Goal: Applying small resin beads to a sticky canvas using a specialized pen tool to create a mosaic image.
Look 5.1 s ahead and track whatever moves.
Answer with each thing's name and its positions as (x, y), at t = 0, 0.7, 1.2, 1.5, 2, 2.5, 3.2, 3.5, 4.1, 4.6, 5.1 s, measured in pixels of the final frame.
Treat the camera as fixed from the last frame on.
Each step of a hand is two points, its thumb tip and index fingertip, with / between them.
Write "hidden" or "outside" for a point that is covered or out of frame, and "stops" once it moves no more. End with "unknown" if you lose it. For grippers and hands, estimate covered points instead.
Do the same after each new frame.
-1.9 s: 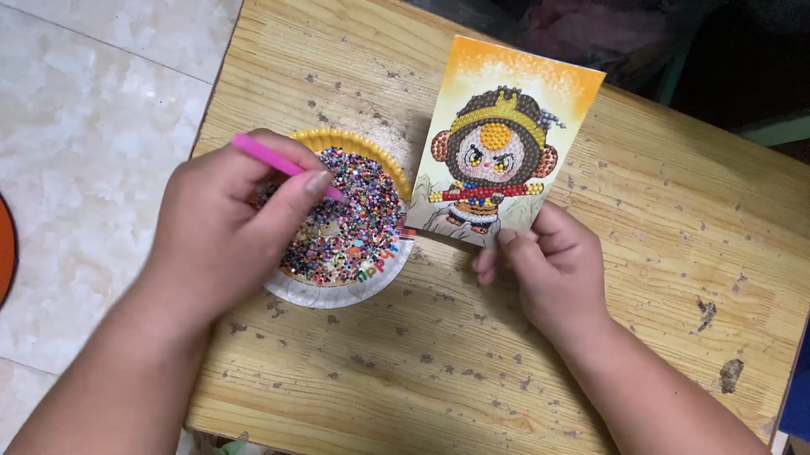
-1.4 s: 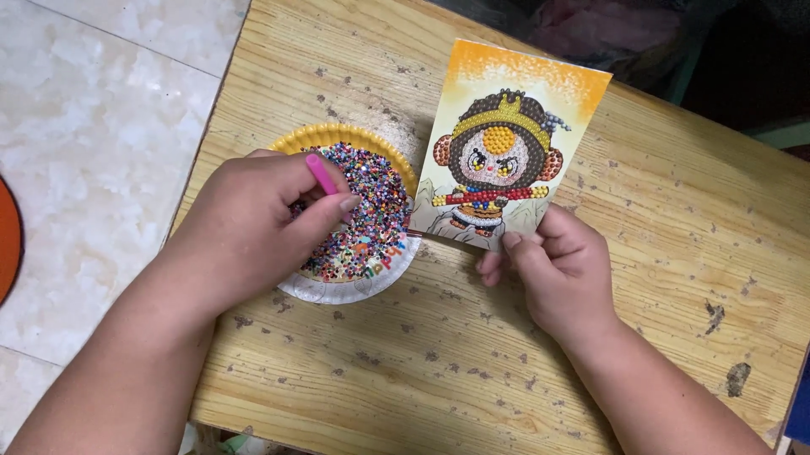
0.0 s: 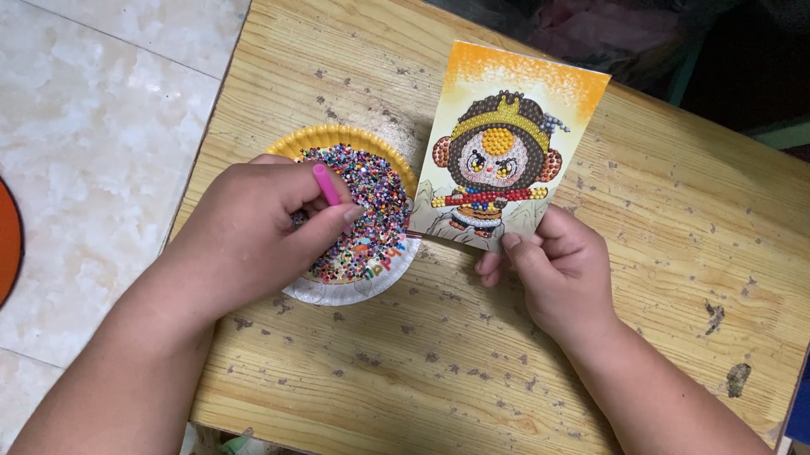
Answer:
pink applicator pen: (334, 197) (327, 189) (300, 169) (319, 185) (333, 208) (335, 208) (368, 234) (377, 227) (386, 222) (386, 220) (259, 153)
monkey picture bead mosaic card: (502, 150) (502, 151) (502, 150) (502, 150) (503, 150) (503, 149) (440, 193) (435, 193) (434, 193) (433, 192) (472, 167)
left hand: (353, 213)/(349, 222) (344, 202)/(343, 214) (322, 183)/(321, 196) (337, 198)/(339, 209) (357, 221)/(350, 230) (358, 223)/(351, 232) (394, 239)/(405, 224) (403, 231)/(418, 215) (411, 227)/(422, 210) (412, 222)/(422, 208) (296, 148)/(301, 144)
right hand: (506, 235)/(495, 246) (506, 236)/(496, 244) (506, 234)/(496, 243) (506, 233)/(497, 240) (507, 233)/(498, 240) (507, 232)/(497, 241) (467, 267)/(454, 285) (463, 268)/(449, 282) (463, 267)/(450, 283) (462, 267)/(448, 279) (481, 250)/(471, 251)

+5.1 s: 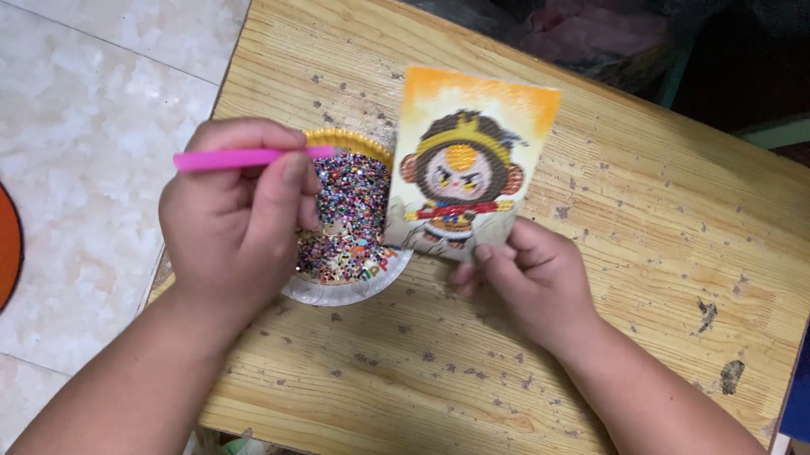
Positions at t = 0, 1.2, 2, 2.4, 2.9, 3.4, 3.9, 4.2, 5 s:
pink applicator pen: (257, 157) (363, 218) (334, 207) (322, 221) (329, 220) (331, 227) (332, 216) (328, 199) (371, 219)
monkey picture bead mosaic card: (466, 169) (498, 147) (497, 147) (496, 147) (497, 146) (497, 146) (492, 152) (431, 197) (421, 199)
left hand: (293, 152)/(298, 147) (382, 232)/(369, 240) (351, 217)/(331, 237) (339, 229)/(318, 262) (345, 230)/(325, 254) (347, 239)/(324, 259) (354, 230)/(337, 253) (358, 225)/(371, 214) (398, 223)/(403, 207)
right hand: (476, 251)/(466, 252) (498, 233)/(489, 243) (500, 232)/(487, 242) (498, 233)/(489, 245) (498, 233)/(489, 244) (500, 232)/(489, 244) (496, 235)/(485, 247) (459, 268)/(447, 281) (452, 272)/(441, 283)

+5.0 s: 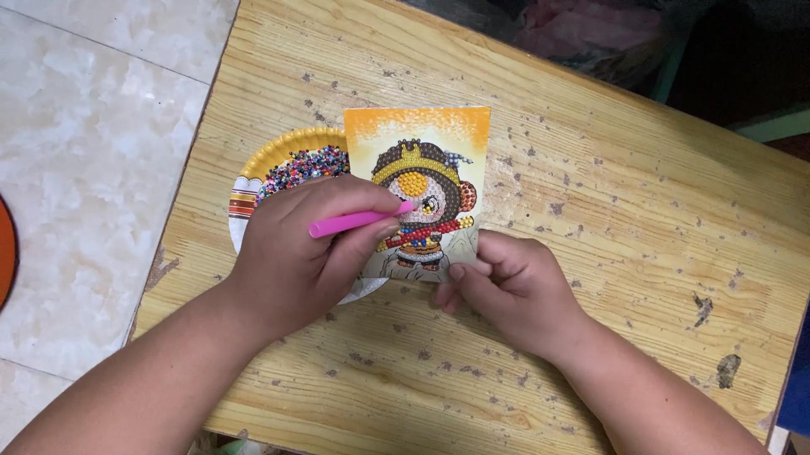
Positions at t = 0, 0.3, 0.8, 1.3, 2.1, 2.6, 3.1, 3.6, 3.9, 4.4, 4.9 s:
pink applicator pen: (364, 219) (364, 216) (296, 192) (355, 217) (355, 209) (335, 186) (265, 146) (207, 107) (234, 119) (245, 123) (250, 124)
monkey picture bead mosaic card: (416, 197) (416, 197) (427, 187) (460, 168) (445, 241) (423, 261) (426, 259) (436, 255) (452, 241) stops
left hand: (392, 222)/(396, 205) (394, 221)/(396, 203) (322, 189)/(333, 203) (362, 242)/(350, 225) (361, 230)/(337, 246) (345, 204)/(337, 218) (278, 142)/(290, 157) (220, 105)/(229, 101) (250, 120)/(258, 133) (264, 134)/(266, 144) (275, 139)/(270, 149)
right hand: (449, 270)/(438, 281) (450, 269)/(438, 280) (454, 259)/(442, 277) (475, 246)/(461, 250) (465, 305)/(456, 324) (460, 318)/(451, 335) (459, 319)/(449, 337) (466, 319)/(452, 341) (478, 311)/(460, 318) (479, 310)/(464, 323) (478, 310)/(464, 326)

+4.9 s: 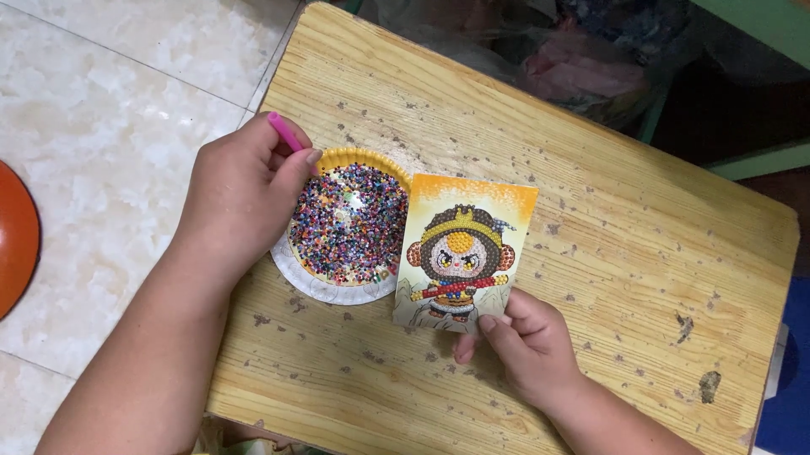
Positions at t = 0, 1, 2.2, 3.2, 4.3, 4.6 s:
pink applicator pen: (292, 142) (311, 155) (276, 134) (282, 138) (305, 153) (310, 158)
left hand: (312, 156)/(307, 164) (329, 167)/(322, 174) (288, 122)/(296, 144) (299, 131)/(304, 149) (321, 159)/(317, 166) (323, 163)/(321, 171)

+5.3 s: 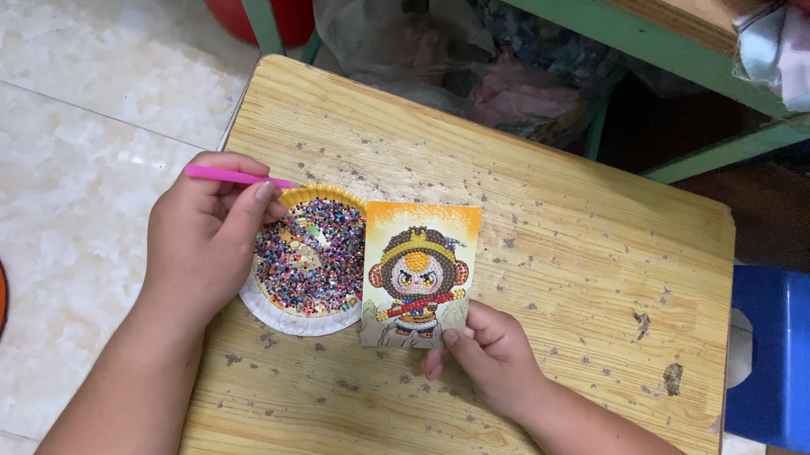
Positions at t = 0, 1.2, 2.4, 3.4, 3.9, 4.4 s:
pink applicator pen: (240, 177) (261, 186) (316, 234) (265, 198) (271, 191) (238, 177)
left hand: (266, 184)/(266, 176) (277, 195)/(278, 201) (339, 246)/(342, 233) (270, 210)/(252, 243) (276, 206)/(269, 236) (249, 178)/(263, 198)

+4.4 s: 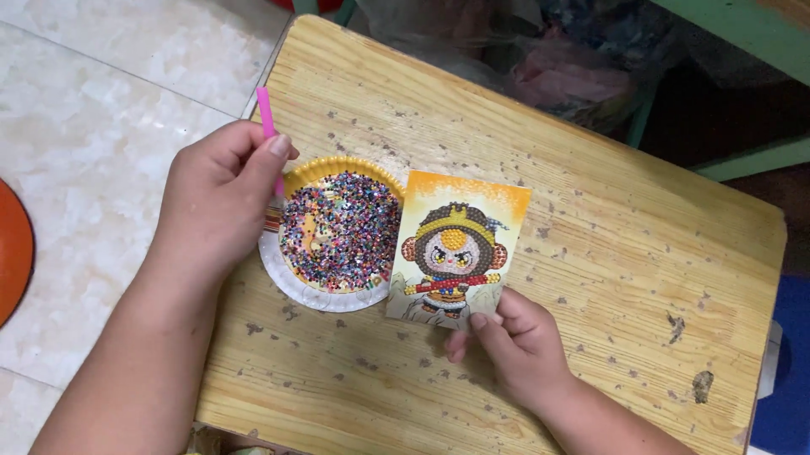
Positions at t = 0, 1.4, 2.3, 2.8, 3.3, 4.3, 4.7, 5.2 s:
pink applicator pen: (271, 142) (378, 236) (404, 259) (405, 258) (404, 258) (313, 189) (313, 184) (263, 152)
monkey picture bead mosaic card: (456, 252) (442, 251) (438, 253) (439, 253) (439, 253) (437, 253) (439, 253) (446, 254)
left hand: (282, 143)/(295, 165) (405, 252)/(416, 246) (422, 267)/(434, 251) (424, 263)/(433, 250) (423, 264)/(435, 252) (332, 188)/(347, 206) (324, 194)/(301, 232) (278, 144)/(289, 171)
right hand: (475, 316)/(460, 322) (465, 314)/(446, 314) (462, 313)/(441, 315) (462, 314)/(440, 312) (461, 315)/(439, 313) (461, 315)/(446, 321) (461, 316)/(447, 320) (467, 317)/(454, 322)

